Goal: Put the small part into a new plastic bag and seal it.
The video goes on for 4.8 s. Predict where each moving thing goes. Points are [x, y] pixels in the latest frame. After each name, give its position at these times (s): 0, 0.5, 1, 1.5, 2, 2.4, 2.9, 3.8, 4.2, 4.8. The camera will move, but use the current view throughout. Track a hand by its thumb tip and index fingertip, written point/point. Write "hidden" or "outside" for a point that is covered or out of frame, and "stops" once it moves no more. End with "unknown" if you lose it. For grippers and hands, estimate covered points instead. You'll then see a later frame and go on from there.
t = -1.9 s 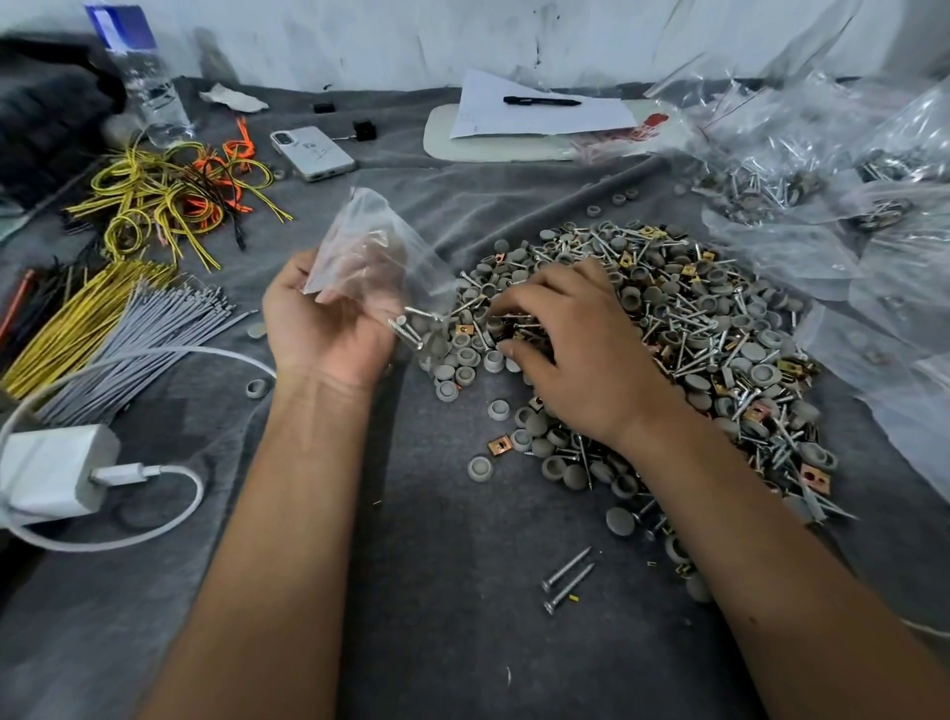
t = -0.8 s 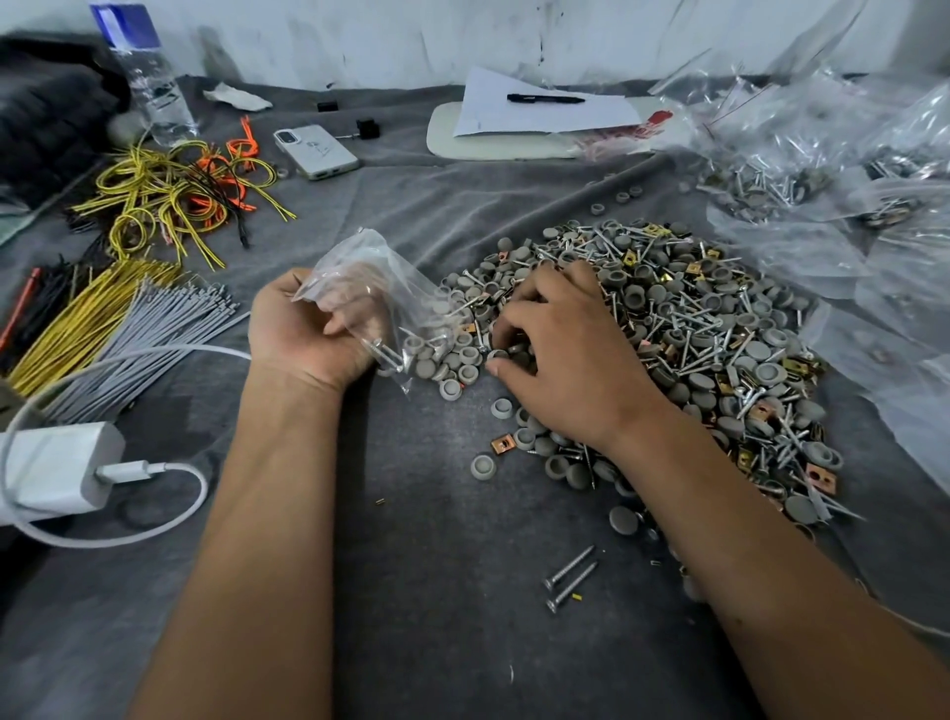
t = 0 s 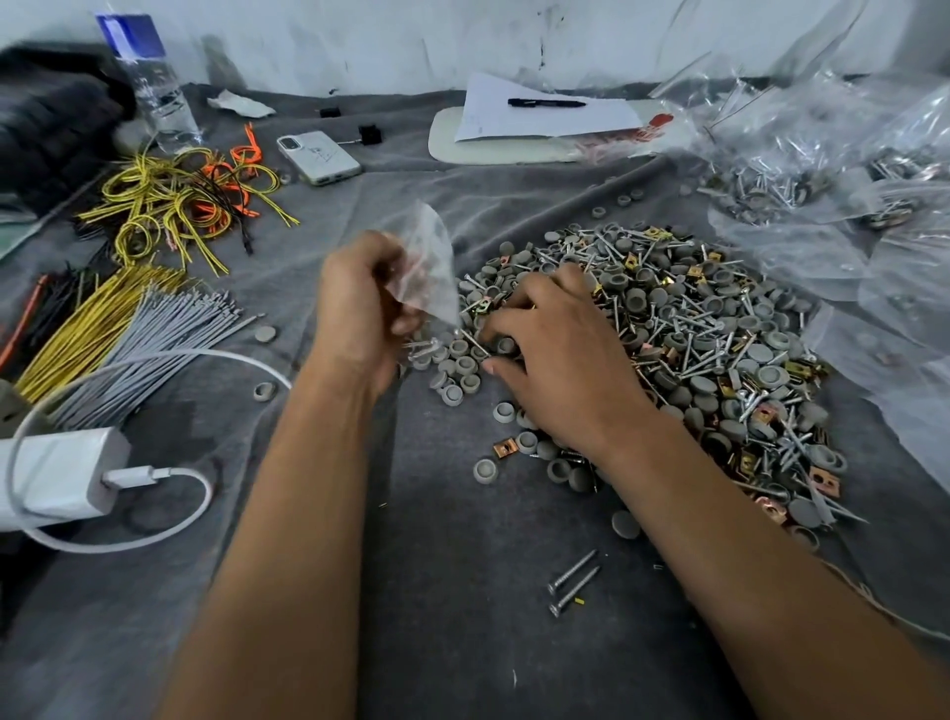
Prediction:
clear zip bag with nails and clips: [426, 282] [470, 297] [517, 305] [518, 303] [528, 307] [508, 299] [465, 279] [488, 277] [489, 279] [498, 279]
left hand: [400, 250]/[396, 263] [455, 275]/[461, 287] [509, 298]/[510, 311] [510, 291]/[507, 306] [523, 294]/[515, 310] [493, 269]/[497, 283] [418, 254]/[427, 265] [445, 257]/[453, 271] [449, 259]/[460, 272] [456, 262]/[464, 274]
right hand: [480, 358]/[486, 325] [531, 305]/[529, 299] [554, 269]/[557, 268] [555, 272]/[558, 270] [539, 285]/[546, 278] [515, 292]/[513, 289] [548, 272]/[552, 253] [553, 299]/[570, 272] [550, 303]/[558, 273] [542, 309]/[559, 282]

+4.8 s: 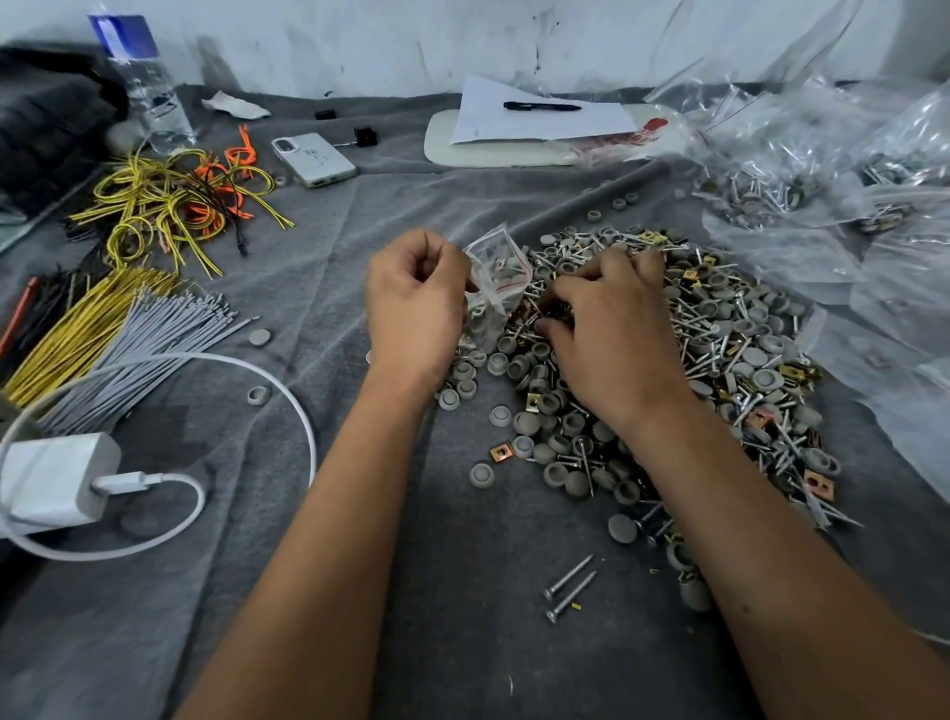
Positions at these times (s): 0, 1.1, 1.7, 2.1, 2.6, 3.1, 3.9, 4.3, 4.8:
clear zip bag with nails and clips: [494, 282] [526, 306] [508, 290] [510, 291] [517, 293] [526, 300] [519, 292] [510, 288] [508, 289]
left hand: [453, 265]/[461, 278] [507, 288]/[506, 304] [475, 272]/[484, 285] [475, 273]/[482, 287] [485, 276]/[491, 290] [500, 287]/[504, 299] [486, 276]/[495, 288] [474, 274]/[481, 289] [476, 270]/[483, 284]
right hand: [538, 312]/[555, 286] [543, 303]/[541, 283] [562, 298]/[563, 282] [549, 320]/[564, 299] [561, 269]/[564, 265] [542, 294]/[550, 276] [578, 295]/[570, 283] [549, 328]/[565, 304] [573, 293]/[577, 287]

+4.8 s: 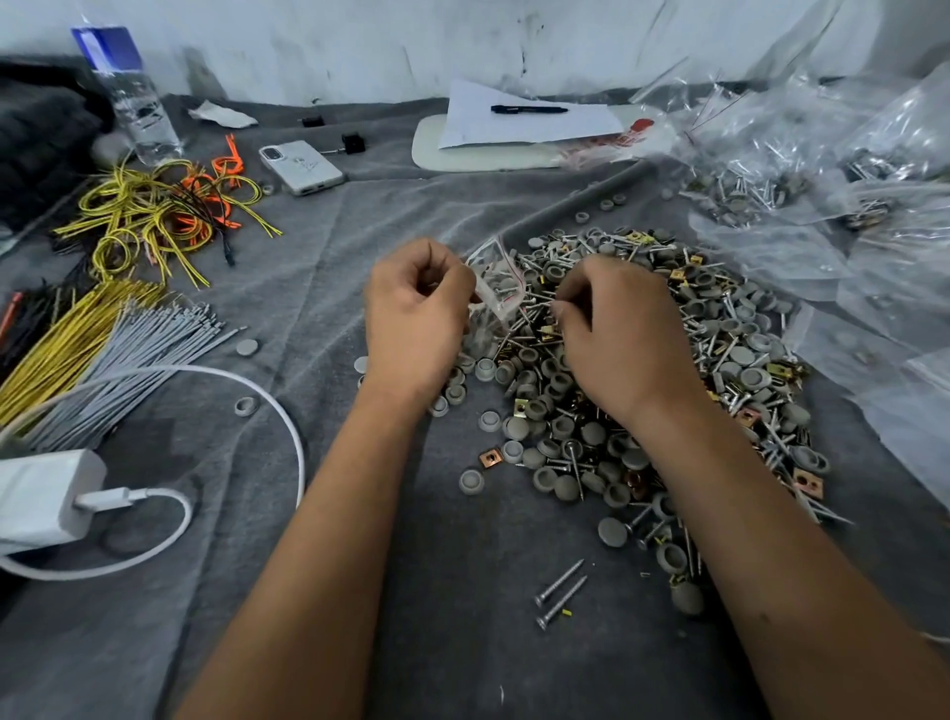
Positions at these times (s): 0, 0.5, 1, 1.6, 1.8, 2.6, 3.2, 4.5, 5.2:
clear zip bag with nails and clips: [493, 294] [510, 300] [507, 299] [487, 289] [489, 290] [520, 308] [467, 281] [521, 308] [490, 280]
square brass clip: [522, 407] [522, 407] [522, 407] [522, 407] [520, 410] [526, 298] hidden hidden hidden
left hand: [461, 276]/[468, 289] [484, 287]/[485, 301] [480, 280]/[485, 294] [454, 272]/[459, 289] [457, 272]/[462, 289] [501, 298]/[497, 313] [437, 264]/[442, 277] [508, 301]/[501, 315] [471, 257]/[475, 271]
right hand: [559, 296]/[563, 290] [548, 274]/[541, 264] [535, 282]/[537, 271] [511, 419]/[501, 399] [506, 416]/[512, 408] [534, 295]/[538, 282] [481, 389]/[477, 371] [526, 298]/[536, 289] [509, 282]/[517, 287]

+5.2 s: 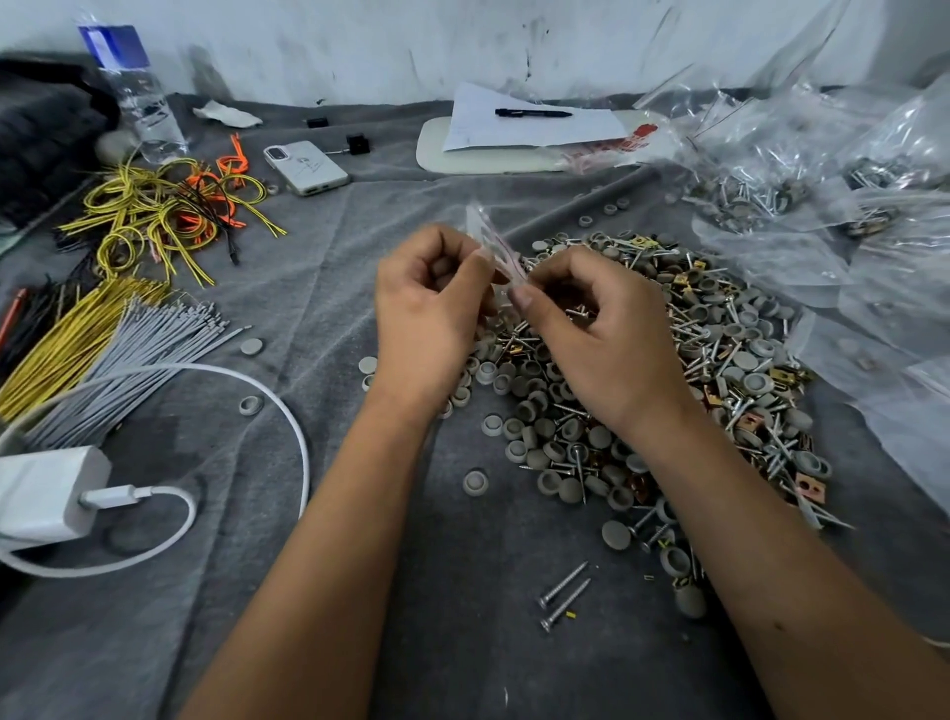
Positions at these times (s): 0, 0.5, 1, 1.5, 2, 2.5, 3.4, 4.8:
clear zip bag with nails and clips: [497, 282] [507, 281] [528, 315] [524, 322] [507, 301] [494, 295] [507, 312] [508, 319]
square copper clip: hidden hidden [543, 376] [535, 376] [520, 364] [506, 357] hidden hidden
left hand: [478, 259]/[482, 273] [489, 232]/[494, 247] [491, 254]/[500, 270] [484, 245]/[490, 255] [459, 226]/[471, 231] [434, 221]/[447, 231] [528, 274]/[524, 265] [520, 265]/[523, 258]
right hand: [516, 284]/[523, 290] [575, 238]/[560, 245] [602, 248]/[587, 262] [590, 250]/[580, 259] [551, 262]/[539, 271] [510, 322]/[506, 322] [574, 245]/[565, 247] [551, 266]/[551, 266]

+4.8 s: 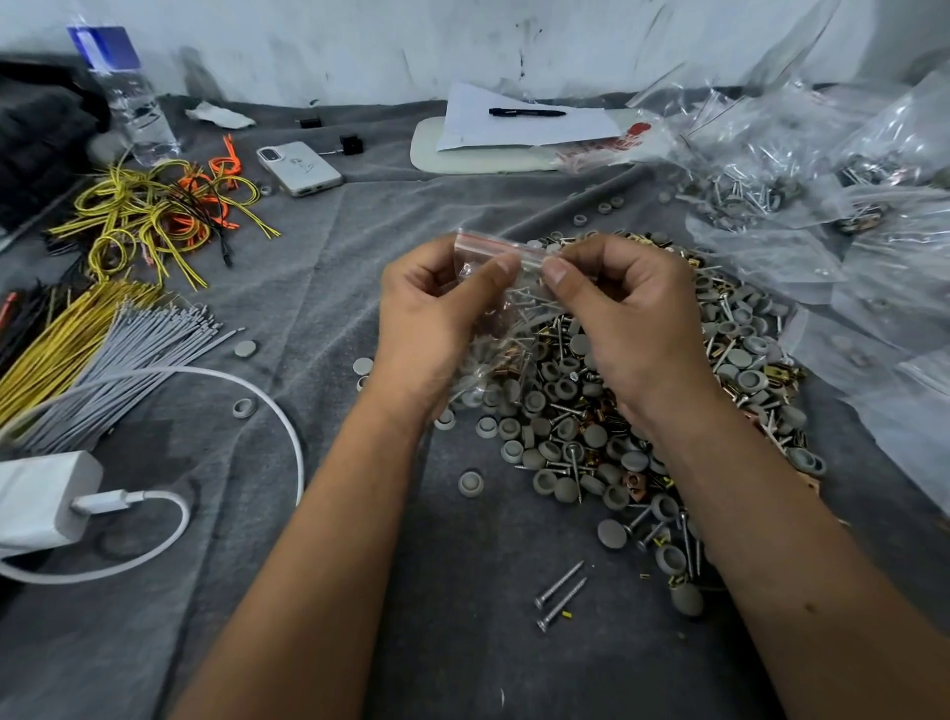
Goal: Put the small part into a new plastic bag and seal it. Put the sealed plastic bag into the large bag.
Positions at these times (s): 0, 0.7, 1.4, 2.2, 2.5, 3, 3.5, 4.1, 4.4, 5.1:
clear zip bag with nails and clips: [502, 319] [509, 321] [507, 324] [514, 330] [514, 329] [537, 293] [531, 251] [651, 207] [743, 187] [743, 179]
empty clear zip bag: [766, 258] [766, 258] [766, 258] [766, 258] [766, 258] [766, 258] [766, 258] [766, 258] [774, 257] [792, 255]
left hand: [513, 265]/[516, 258] [513, 267]/[518, 262] [508, 269]/[504, 273] [523, 277]/[525, 275] [521, 269]/[523, 272] [534, 281]/[527, 290] [512, 270]/[521, 282] [629, 233]/[592, 231] [721, 225]/[710, 224] [750, 273]/[761, 252]
right hand: [544, 266]/[544, 266] [541, 268]/[541, 268] [539, 272]/[539, 273] [534, 282]/[530, 280] [534, 282]/[530, 284] [572, 248]/[570, 247] [532, 277]/[537, 284] [635, 229]/[662, 221] [757, 207]/[778, 204] [780, 276]/[795, 232]

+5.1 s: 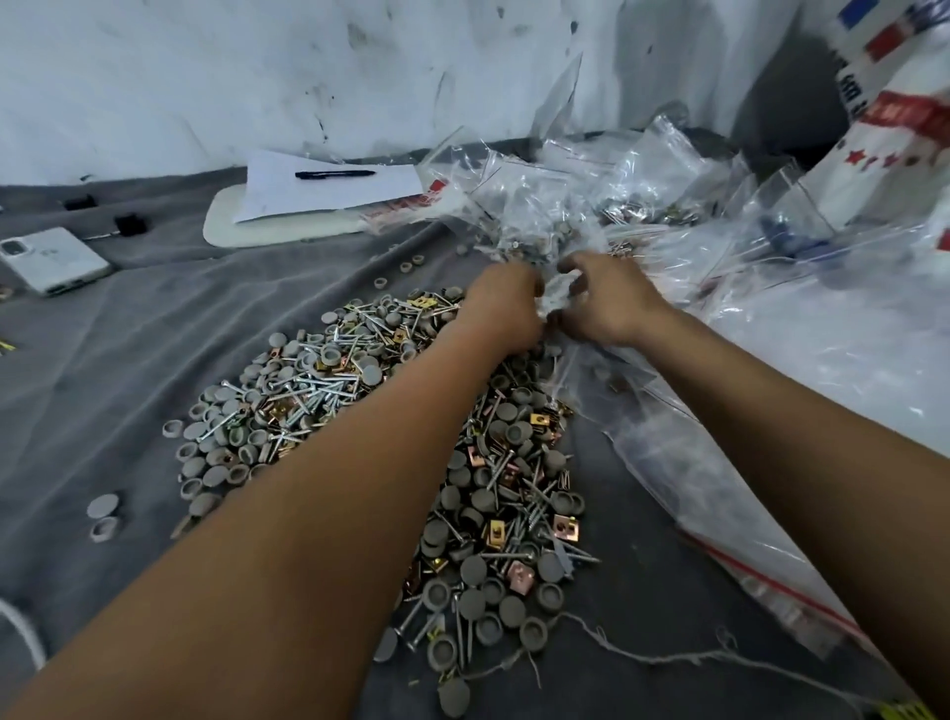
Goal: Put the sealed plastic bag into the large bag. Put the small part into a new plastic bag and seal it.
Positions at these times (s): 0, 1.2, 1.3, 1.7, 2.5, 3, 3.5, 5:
empty clear zip bag: [561, 297] [145, 402] [71, 427] [115, 464] [237, 440] [235, 452] [239, 463] [274, 436]
long steel nail: outside outside outside outside outside [266, 691] [247, 596] hidden
left hand: [528, 319]/[536, 298] [17, 412]/[13, 407] outside [161, 444]/[94, 441] [235, 427]/[221, 440] [243, 424]/[231, 436] [236, 434]/[246, 433] [261, 411]/[255, 424]
right hand: [554, 317]/[562, 275] [263, 370]/[278, 369] [261, 394]/[283, 389] [187, 422]/[204, 432] outside/[197, 709] [273, 686]/[253, 696] [263, 593]/[231, 615] [281, 406]/[298, 408]

